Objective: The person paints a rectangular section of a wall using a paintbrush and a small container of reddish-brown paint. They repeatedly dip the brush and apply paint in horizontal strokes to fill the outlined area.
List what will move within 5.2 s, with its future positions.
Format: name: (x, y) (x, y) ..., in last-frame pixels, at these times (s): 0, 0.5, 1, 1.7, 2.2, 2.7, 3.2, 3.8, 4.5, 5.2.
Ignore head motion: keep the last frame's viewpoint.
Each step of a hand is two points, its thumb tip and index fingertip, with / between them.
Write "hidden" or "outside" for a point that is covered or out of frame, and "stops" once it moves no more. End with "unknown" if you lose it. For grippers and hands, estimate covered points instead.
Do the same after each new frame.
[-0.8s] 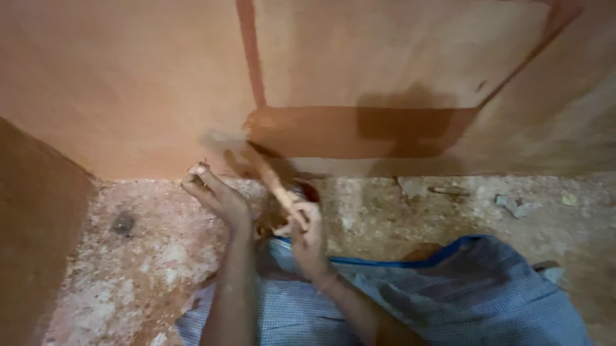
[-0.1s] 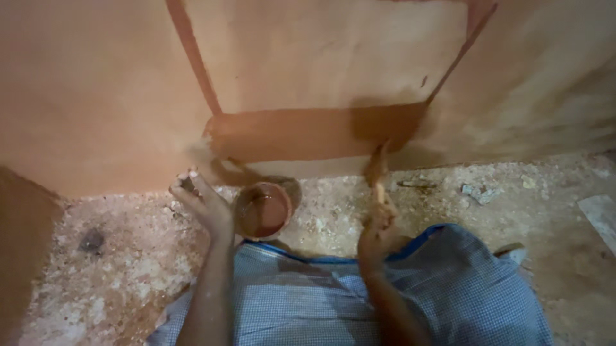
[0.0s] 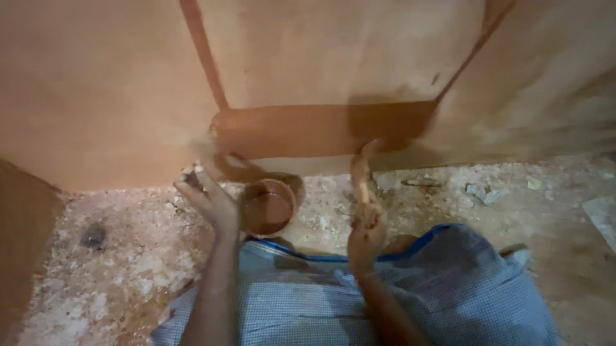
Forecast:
wooden-handled paintbrush: (361, 180) (252, 185) (394, 183) (258, 187) (291, 181) (389, 181) (252, 179) (470, 170) (448, 178) (414, 192)
left hand: (200, 172)/(191, 170) (172, 180)/(176, 181) (189, 176)/(186, 177) (178, 175)/(177, 175) (172, 178)/(175, 175) (186, 173)/(187, 171) (185, 177)/(173, 178) (253, 176)/(250, 173) (354, 174)/(351, 167) (367, 189)/(367, 180)
right hand: (363, 210)/(363, 206) (269, 218)/(271, 209) (382, 210)/(382, 206) (269, 212)/(270, 205) (305, 213)/(305, 210) (391, 209)/(386, 207) (276, 217)/(274, 209) (489, 210)/(496, 202) (447, 213)/(428, 222) (423, 211)/(416, 219)

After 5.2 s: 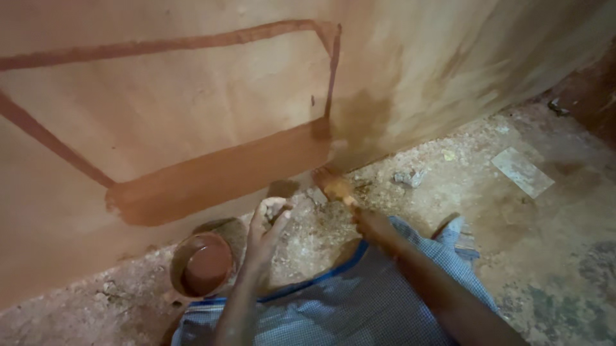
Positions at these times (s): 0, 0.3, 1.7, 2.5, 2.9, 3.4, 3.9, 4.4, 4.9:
wooden-handled paintbrush: (344, 195) (345, 192) (359, 116) (345, 187) (361, 90) (352, 165) (362, 82) (345, 162) (353, 118)
left hand: (287, 215)/(285, 206) (286, 211)/(280, 199) (285, 213)/(277, 197) (279, 212)/(269, 195) (277, 212)/(269, 195) (282, 214)/(275, 198) (276, 214)/(268, 197) stops
right hand: (357, 210)/(354, 219) (355, 202)/(354, 218) (372, 134)/(371, 156) (350, 202)/(349, 198) (369, 122)/(370, 137) (350, 186)/(355, 191) (378, 116)/(371, 127) (351, 180)/(350, 198) (369, 138)/(359, 157)

